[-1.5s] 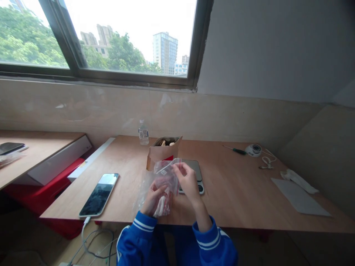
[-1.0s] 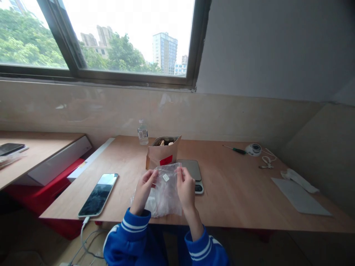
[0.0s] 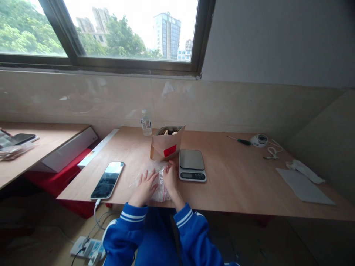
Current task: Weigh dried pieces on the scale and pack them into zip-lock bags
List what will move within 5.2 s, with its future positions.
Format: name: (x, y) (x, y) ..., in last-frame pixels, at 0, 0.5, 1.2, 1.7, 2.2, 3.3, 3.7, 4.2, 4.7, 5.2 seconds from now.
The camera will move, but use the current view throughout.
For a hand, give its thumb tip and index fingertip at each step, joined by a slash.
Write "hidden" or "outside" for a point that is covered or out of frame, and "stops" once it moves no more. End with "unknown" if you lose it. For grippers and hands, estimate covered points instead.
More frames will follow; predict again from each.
clear zip-lock bags with red seals: (156, 185) (173, 162) stops
brown paper pouch with red label: (167, 144) (167, 144) (167, 144) (167, 144) (167, 144) (172, 142) (172, 141) (173, 142) (173, 141) (173, 138)
left hand: (157, 184)/(160, 174) (160, 183)/(162, 172) (161, 182)/(164, 171) (161, 182)/(163, 171) (158, 177)/(160, 172) (175, 129)/(176, 131) (171, 131)/(172, 131) (173, 136)/(174, 137) (167, 131)/(172, 131) (169, 125)/(171, 124)
right hand: (168, 167)/(169, 161) (205, 178)/(203, 174) (203, 183)/(196, 175) (206, 180)/(202, 171) (214, 181)/(211, 179) (150, 197)/(149, 188) (147, 180)/(149, 173) (155, 188)/(150, 184) (156, 189)/(151, 183) (170, 181)/(164, 174)

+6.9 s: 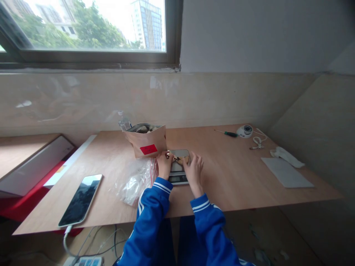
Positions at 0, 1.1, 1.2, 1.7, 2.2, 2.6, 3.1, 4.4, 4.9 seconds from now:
round pale dried piece: hidden hidden hidden hidden (165, 143) (177, 163) stops
right hand: (186, 157)/(190, 153) (206, 176)/(206, 174) (207, 176)/(206, 174) (207, 177)/(207, 174) (207, 177)/(207, 174) (207, 176)/(206, 173) (208, 178)/(207, 174) (209, 178)/(207, 174) (188, 168)/(183, 160)

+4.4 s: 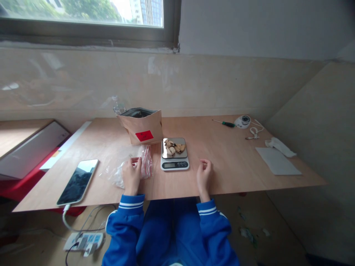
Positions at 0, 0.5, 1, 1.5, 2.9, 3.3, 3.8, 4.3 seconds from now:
round pale dried piece: (171, 151) (171, 150) (171, 150) (169, 150) (166, 151) (172, 147) (179, 143) (179, 143)
left hand: (140, 158)/(139, 160) (171, 157)/(172, 148) (170, 150)/(166, 149) (157, 152)/(157, 151) (169, 151)/(167, 148) (182, 144)/(181, 142) (168, 144)/(172, 143) (158, 140)/(164, 137)
right hand: (202, 164)/(201, 162) (182, 155)/(178, 147) (194, 155)/(190, 148) (199, 158)/(197, 152) (181, 157)/(177, 149) (185, 160)/(184, 150) (180, 162)/(178, 151) (184, 159)/(184, 150)

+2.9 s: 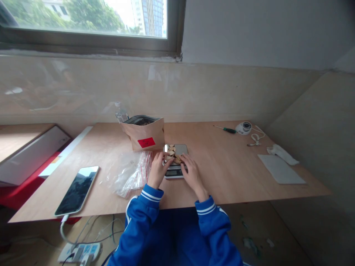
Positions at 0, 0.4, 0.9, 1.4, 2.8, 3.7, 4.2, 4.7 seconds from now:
brown paper pouch with red label: (144, 134) (144, 134) (144, 134) (144, 134) hidden (148, 137) (145, 147) (147, 138)
round pale dried piece: (168, 158) (175, 154) (182, 150) (182, 150) (182, 150) (181, 150) (183, 149) (185, 148)
brown dried chunk: hidden hidden hidden hidden hidden hidden (141, 152) (145, 135)
left hand: (171, 159)/(170, 155) (184, 151)/(183, 149) (171, 151)/(174, 149) (161, 148)/(167, 145) unknown
right hand: (183, 164)/(179, 156) (188, 168)/(186, 158) (182, 170)/(181, 159) (187, 167)/(186, 157) (192, 165)/(191, 158) (185, 152)/(179, 150) (182, 151)/(179, 146) (182, 149)/(182, 144)

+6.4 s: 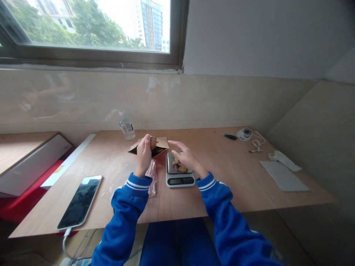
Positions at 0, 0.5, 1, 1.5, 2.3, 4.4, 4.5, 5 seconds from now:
round pale dried piece: hidden hidden hidden hidden (192, 153) (207, 162) stops
brown dried chunk: (153, 143) (143, 143) (138, 155) (151, 163) (169, 166) (173, 168) (171, 169) (173, 165)
dark thin dried slice: hidden hidden hidden hidden hidden hidden (151, 136) (145, 142)
left hand: (147, 135)/(156, 142) (140, 138)/(145, 142) (127, 149)/(145, 147) (146, 156)/(156, 158) (176, 165)/(174, 162) unknown
right hand: (172, 152)/(168, 142) (163, 148)/(154, 146) (162, 131)/(160, 128) (179, 142)/(177, 136) (193, 155)/(193, 152) (170, 171)/(170, 166) (169, 169)/(169, 165) (187, 161)/(183, 161)

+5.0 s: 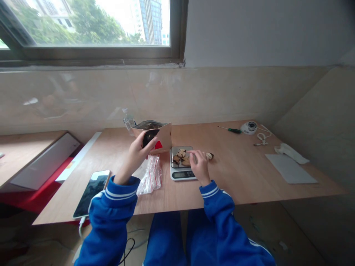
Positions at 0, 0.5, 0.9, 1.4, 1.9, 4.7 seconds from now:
dark thin dried slice: (149, 137) (177, 171) (196, 148) (189, 152) stops
left hand: (158, 139)/(156, 139) (172, 168)/(176, 159) (168, 176)/(171, 172) (171, 185)/(168, 187) (171, 185)/(167, 188) unknown
right hand: (190, 155)/(186, 155) (178, 169)/(177, 165) (198, 152)/(197, 149) (202, 160)/(193, 154) (204, 162)/(197, 159) (200, 159)/(198, 150)

